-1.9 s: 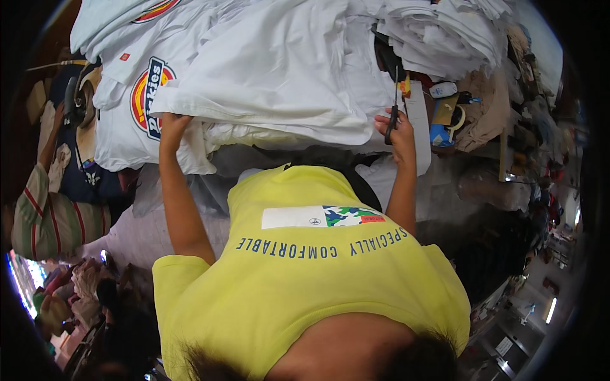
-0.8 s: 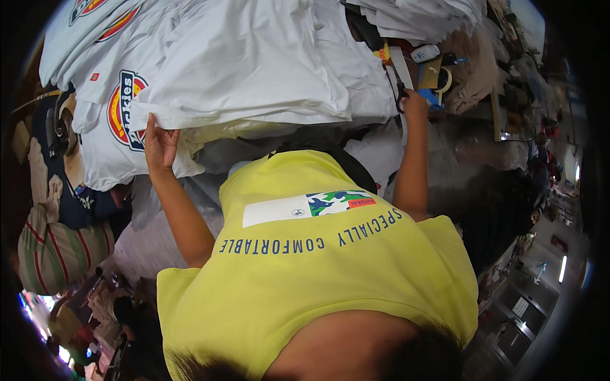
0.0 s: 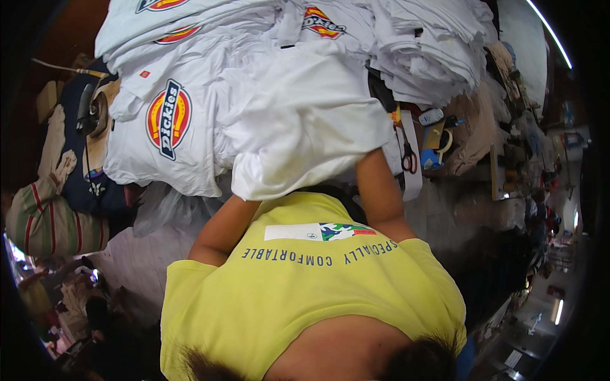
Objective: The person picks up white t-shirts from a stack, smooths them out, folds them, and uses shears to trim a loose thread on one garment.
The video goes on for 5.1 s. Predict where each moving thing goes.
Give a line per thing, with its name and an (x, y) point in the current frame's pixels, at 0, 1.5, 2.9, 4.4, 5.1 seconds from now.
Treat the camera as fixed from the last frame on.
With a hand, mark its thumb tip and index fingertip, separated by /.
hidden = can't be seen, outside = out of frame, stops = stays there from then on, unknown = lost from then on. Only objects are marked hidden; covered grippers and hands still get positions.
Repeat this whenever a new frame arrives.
white sleeveless Dickies shirt: (300, 119) (359, 102) (287, 96) hidden (288, 72)
left hand: (282, 126)/(267, 111) (280, 126)/(276, 85) (227, 111)/(227, 105) unknown
right hand: (328, 96)/(344, 76) (435, 136)/(452, 89) (343, 82)/(348, 77) unknown

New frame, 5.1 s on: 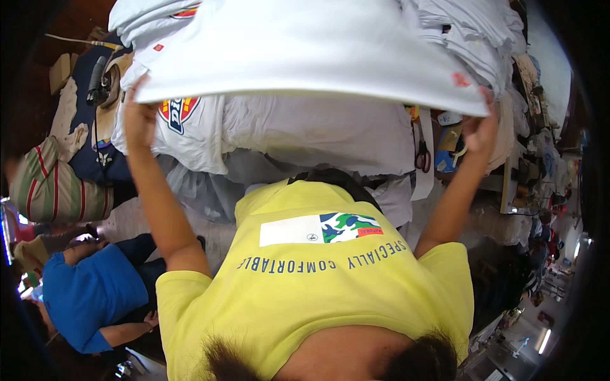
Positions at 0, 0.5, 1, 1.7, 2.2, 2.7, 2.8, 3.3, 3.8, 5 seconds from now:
white sleeveless Dickies shirt: (305, 52) (295, 94) (295, 97) (309, 104) (317, 102) (315, 96) (314, 96) (321, 97) (317, 139) (313, 109)
left hand: (143, 88)/(148, 74) (194, 135)/(190, 125) (198, 143)/(189, 129) (193, 144)/(185, 128) (194, 137)/(193, 124) (195, 107)/(193, 116) (195, 107)/(193, 116) (194, 126)/(194, 125) (217, 207)/(218, 202) (219, 94)/(225, 85)
right hand: (485, 101)/(480, 89) (409, 150)/(413, 138) (406, 149)/(411, 143) (400, 162)/(407, 144) (398, 158)/(403, 139) (403, 141)/(399, 144) (402, 141)/(399, 144) (403, 153)/(403, 148) (375, 214)/(374, 208) (390, 96)/(392, 87)

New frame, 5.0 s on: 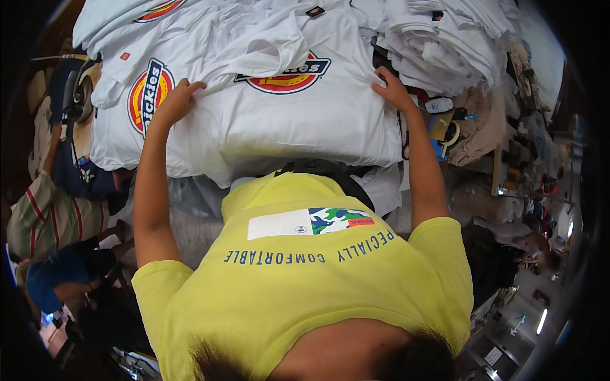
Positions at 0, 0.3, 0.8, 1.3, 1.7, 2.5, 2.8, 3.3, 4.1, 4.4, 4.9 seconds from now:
white sleeveless Dickies shirt: (291, 105) (290, 105) (305, 125) (294, 151) (304, 177) (322, 176) (302, 145) (293, 122) stops
left hand: (190, 99)/(195, 88) (169, 115)/(168, 112) (236, 142)/(233, 128) (242, 185)/(245, 175) (244, 166)/(250, 162) (139, 189)/(165, 182) (128, 104)/(142, 106) (212, 38)/(232, 45) (218, 169)/(212, 157) (218, 167)/(216, 159) (191, 163)/(186, 168)
right hand: (374, 84)/(375, 75) (388, 97)/(392, 100) (367, 92)/(373, 89) (352, 154)/(350, 148) (372, 189)/(368, 188) (447, 190)/(430, 177) (457, 124)/(444, 109) (369, 54)/(363, 53) (376, 177)/(375, 167) (374, 173)/(378, 161) (364, 171)/(370, 158)

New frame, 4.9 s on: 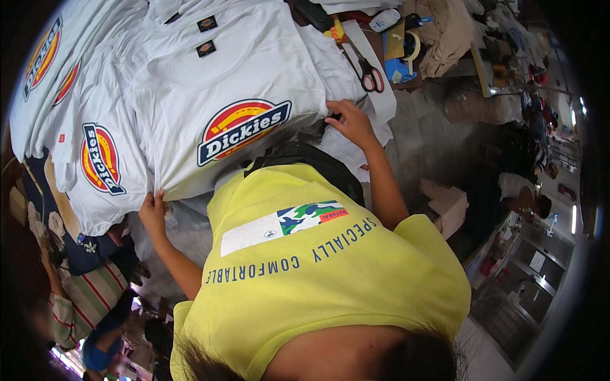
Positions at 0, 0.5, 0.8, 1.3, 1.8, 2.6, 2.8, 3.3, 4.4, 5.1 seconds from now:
white sleeveless Dickies shirt: (234, 107) (240, 94) (256, 90) (264, 84) (271, 80) (265, 84) (259, 86) (258, 89) (237, 97) (231, 93)
left hand: (162, 191)/(160, 197) (240, 37)/(241, 40) (259, 10)/(265, 16) (255, 6)/(266, 11) outside (207, 3)/(240, 3) (186, 26)/(211, 20) (177, 39)/(207, 27) (131, 104)/(135, 101) (115, 76)/(142, 64)
right hand: (328, 122)/(329, 106) (326, 123)/(325, 111) (334, 121)/(336, 115) (342, 112)/(349, 107) (347, 112)/(350, 114) (338, 115)/(343, 108) (331, 123)/(334, 117) (329, 131)/(332, 125) (307, 7)/(298, 14) outside/(266, 1)

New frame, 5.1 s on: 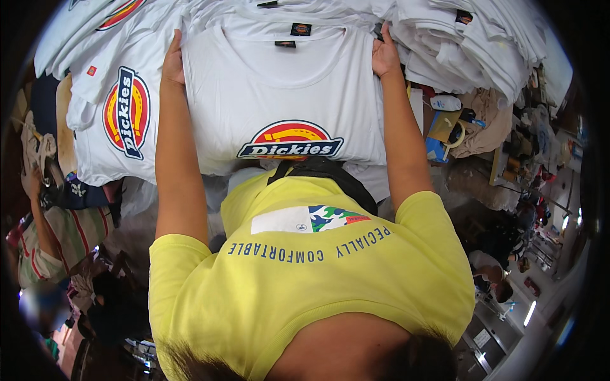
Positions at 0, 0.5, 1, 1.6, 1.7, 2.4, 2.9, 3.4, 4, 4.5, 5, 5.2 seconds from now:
white sleeveless Dickies shirt: (286, 105) (287, 103) (284, 104) (273, 111) (269, 112) (256, 119) (273, 116) (274, 118) (262, 127) (289, 107) (285, 102) (282, 111)
left hand: (178, 31)/(211, 31) (186, 31)/(212, 33) (177, 37)/(211, 35) (225, 51)/(225, 61) (220, 74)/(211, 74) (224, 182)/(220, 178) (250, 195)/(253, 184) (252, 197)/(254, 185) (180, 176)/(174, 174) (202, 52)/(197, 46) (187, 38)/(183, 32) (188, 88)/(185, 69)
right hand: (387, 26)/(355, 32) (390, 25)/(358, 29) (384, 24)/(368, 25) (307, 20)/(314, 16) (262, 26)/(265, 26) outside/(258, 11) (323, 16)/(289, 19) (326, 17)/(289, 21) (266, 23)/(255, 19) (344, 41)/(349, 31) (346, 29)/(352, 27) (363, 76)/(364, 73)

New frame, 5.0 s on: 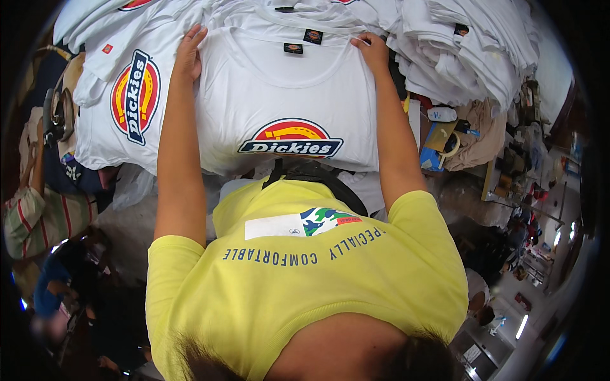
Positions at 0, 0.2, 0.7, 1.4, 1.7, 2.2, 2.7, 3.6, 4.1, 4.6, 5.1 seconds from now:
white sleeveless Dickies shirt: (289, 105) (286, 112) (289, 129) (286, 129) (287, 128) (302, 143) (284, 167) (290, 128) (305, 108) (309, 114) (301, 125)
left hand: (202, 32)/(198, 28) (200, 78)/(198, 61) (209, 145)/(199, 119) (207, 143)/(202, 124) (209, 142)/(205, 124) (205, 125)/(218, 113) (183, 166)/(209, 132) (156, 46)/(180, 40) (315, 203)/(323, 116) (302, 192)/(307, 111) unknown
right hand: (350, 40)/(357, 39) (365, 83)/(365, 81) (366, 140)/(374, 128) (369, 124)/(374, 122) (364, 130)/(373, 127) (412, 126)/(398, 117) (386, 178)/(360, 168) (445, 79)/(420, 66) (337, 159)/(312, 119) (377, 144)/(337, 106) (351, 182)/(321, 130)

